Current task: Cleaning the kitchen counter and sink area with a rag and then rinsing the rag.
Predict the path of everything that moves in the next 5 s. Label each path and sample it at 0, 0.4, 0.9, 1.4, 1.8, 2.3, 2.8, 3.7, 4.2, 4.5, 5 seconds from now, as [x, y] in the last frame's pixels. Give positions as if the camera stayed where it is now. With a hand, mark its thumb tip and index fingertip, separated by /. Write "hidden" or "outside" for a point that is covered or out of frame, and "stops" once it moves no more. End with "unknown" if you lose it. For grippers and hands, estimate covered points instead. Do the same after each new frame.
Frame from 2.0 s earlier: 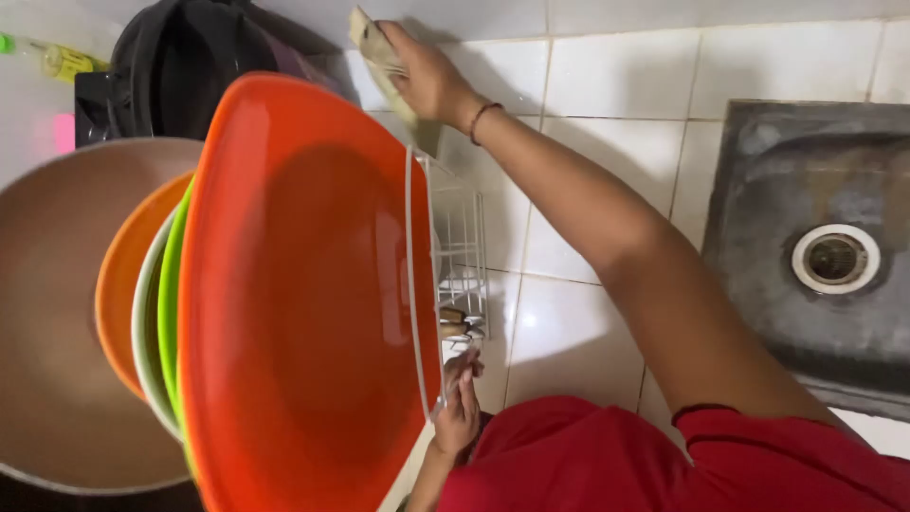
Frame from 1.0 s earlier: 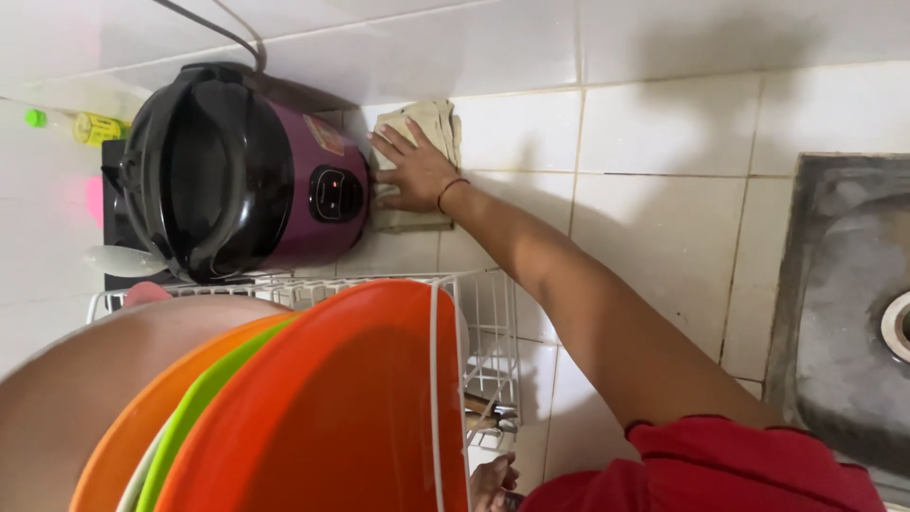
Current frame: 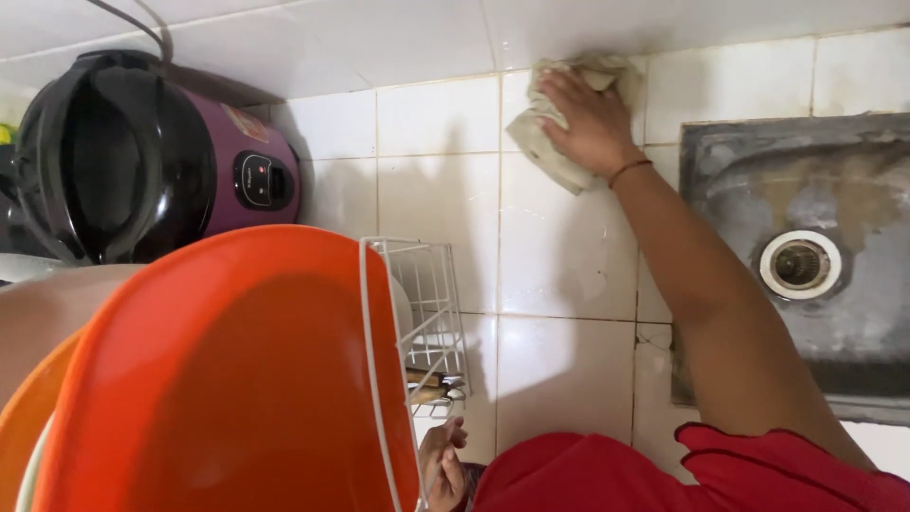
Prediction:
beige cleaning rag: [576, 121] [755, 126] [444, 162] [371, 207] [512, 197] [682, 275] [534, 255] [752, 83] [504, 104] [586, 38] [687, 94]
left hand: [448, 444]/[454, 418] [450, 445]/[457, 419] [440, 438]/[452, 415] [406, 464]/[420, 436] [421, 455]/[434, 428] [454, 453]/[464, 432] [440, 443]/[449, 415] [465, 345]/[469, 322] [458, 351]/[443, 337] [454, 343]/[440, 327] [460, 343]/[440, 338]
right hand: [540, 122]/[543, 83] [715, 107]/[743, 77] [427, 156]/[436, 110] [335, 239]/[319, 194] [499, 196]/[514, 152] [674, 268]/[731, 257] [505, 253]/[502, 221] [754, 59]/[781, 39] [467, 104]/[463, 75] [558, 28]/outside [682, 77]/[700, 53]

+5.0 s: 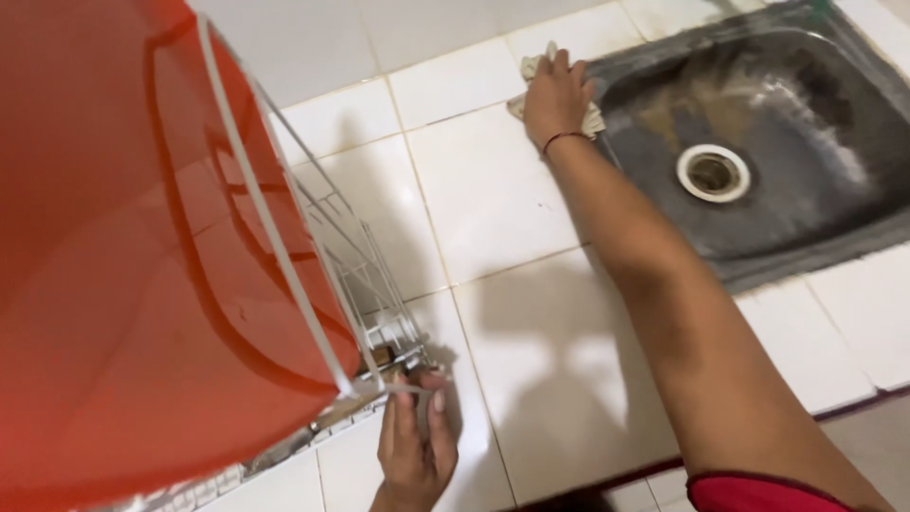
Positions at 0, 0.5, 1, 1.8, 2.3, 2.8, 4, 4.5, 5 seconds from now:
beige cleaning rag: [555, 97] [574, 206] [613, 269] [864, 275] [875, 259] outside [588, 263] [861, 251] outside
left hand: [434, 398]/[400, 378] [456, 423]/[417, 412] [472, 435]/[430, 422] [487, 424]/[431, 384] unknown
right hand: [543, 81]/[548, 63] [564, 201]/[565, 167] [589, 267]/[588, 230] [848, 294]/[859, 251] [868, 273]/[881, 230] outside [563, 275]/[575, 218] [870, 245]/[868, 218] outside

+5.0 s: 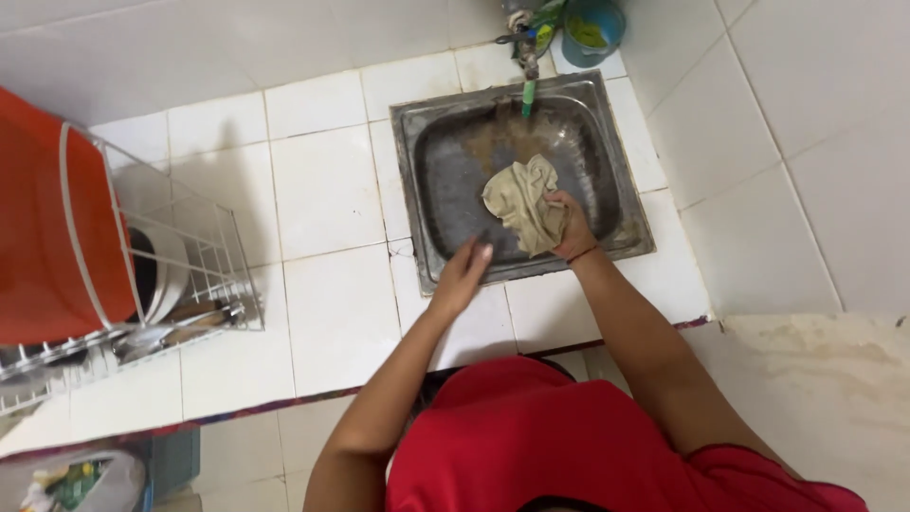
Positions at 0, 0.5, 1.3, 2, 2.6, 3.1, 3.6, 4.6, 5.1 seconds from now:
beige cleaning rag: [525, 202] [522, 198] [531, 154] [515, 140] [515, 153] [509, 153] [515, 167] [513, 173] [516, 162]
dark tap handle with blue cap: [516, 38] [516, 38] [524, 68] [529, 60] stops
left hand: [487, 251]/[474, 236] [519, 191]/[516, 187] [530, 137]/[522, 141] [511, 140]/[507, 131] [504, 143]/[508, 142] [508, 152]/[498, 132] [499, 153]/[500, 158] [505, 147]/[525, 150] [509, 152]/[502, 140]
right hand: [550, 193]/[526, 186] [539, 163]/[543, 158] [523, 53]/[524, 50] [516, 144]/[517, 118] [517, 152]/[522, 130] [516, 152]/[513, 128] [518, 131]/[517, 130] [518, 142]/[512, 127] [515, 151]/[515, 144]

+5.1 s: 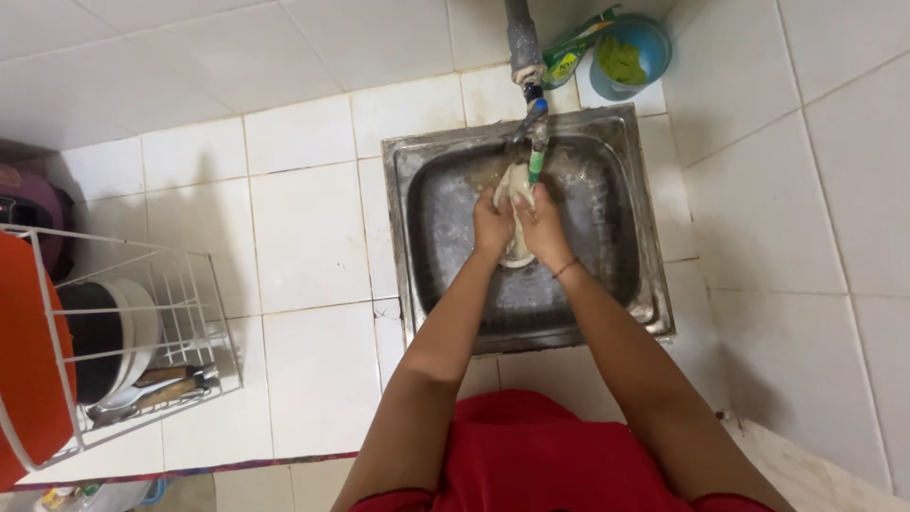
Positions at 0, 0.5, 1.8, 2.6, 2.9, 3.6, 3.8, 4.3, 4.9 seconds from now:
left hand: [508, 196]/[501, 179] [503, 191]/[498, 180] [510, 183]/[512, 195] [506, 197]/[495, 176] [509, 193]/[513, 192] [509, 206]/[519, 202] [513, 206]/[519, 202] [509, 195]/[523, 209] [527, 193]/[541, 197]
right hand: [514, 199]/[514, 189] [521, 197]/[516, 186] [527, 179]/[519, 187] [521, 209]/[518, 182] [520, 208]/[523, 192] [518, 180]/[510, 187] [516, 209]/[502, 206] [510, 175]/[503, 177] [545, 204]/[545, 194]

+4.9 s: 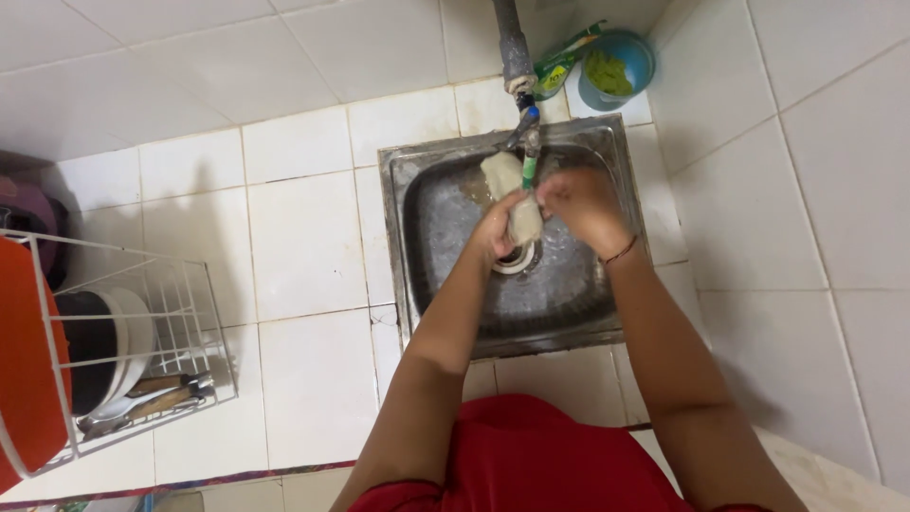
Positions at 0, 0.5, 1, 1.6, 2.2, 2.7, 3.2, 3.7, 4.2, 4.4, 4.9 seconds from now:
beige cleaning rag: [513, 198] [519, 220] [529, 241] [517, 271] [514, 262] [514, 262] [513, 265] [520, 296] [518, 262] stops
left hand: [524, 193]/[537, 196] [534, 207]/[545, 206] [521, 212]/[533, 205] [537, 275]/[535, 271] [505, 274]/[502, 265] [513, 281]/[509, 265] [507, 235]/[530, 227] [537, 299]/[547, 285] [544, 287]/[525, 284] [526, 272]/[515, 265] [514, 269]/[505, 249]
right hand: [541, 201]/[541, 191] [509, 129]/[511, 104] [490, 251]/[529, 209] [525, 244]/[510, 240] [525, 265]/[521, 260] [524, 278]/[509, 250] [510, 252]/[531, 216] [520, 257]/[504, 246] [526, 246]/[531, 244] [522, 241]/[523, 239] [525, 260]/[518, 252]

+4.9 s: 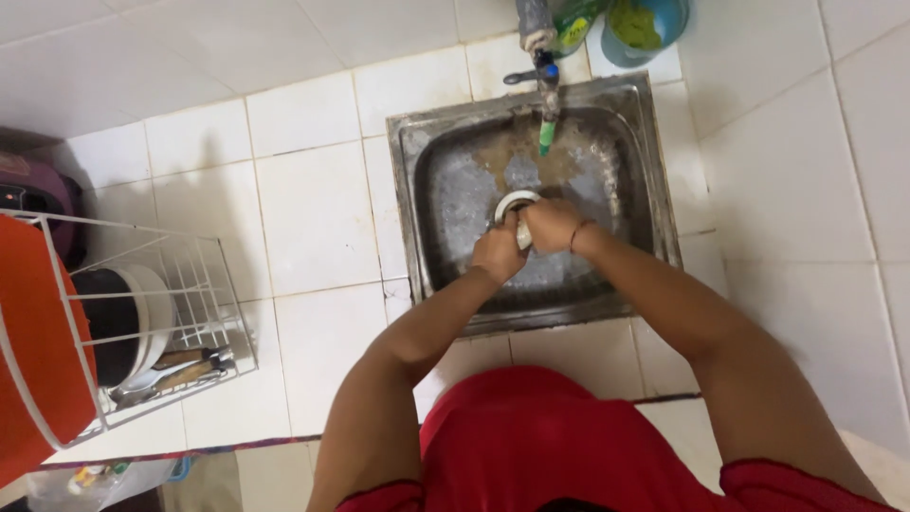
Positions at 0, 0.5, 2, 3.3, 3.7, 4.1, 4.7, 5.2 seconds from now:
beige cleaning rag: [522, 232] [528, 227] [520, 250] [530, 240] [517, 220] [553, 244] [526, 313] [414, 339]
left hand: [522, 246]/[512, 224] [536, 221]/[546, 233] [532, 265]/[520, 251] [521, 244]/[518, 232] [524, 248]/[509, 228] [546, 271]/[528, 233] [512, 312]/[501, 263] [395, 357]/[385, 338]
right hand: [533, 236]/[525, 228] [520, 243]/[560, 191] [528, 242]/[525, 237] [520, 249]/[526, 238] [584, 226]/[569, 195] [571, 224]/[561, 217] [535, 276]/[533, 263] [402, 302]/[404, 286]

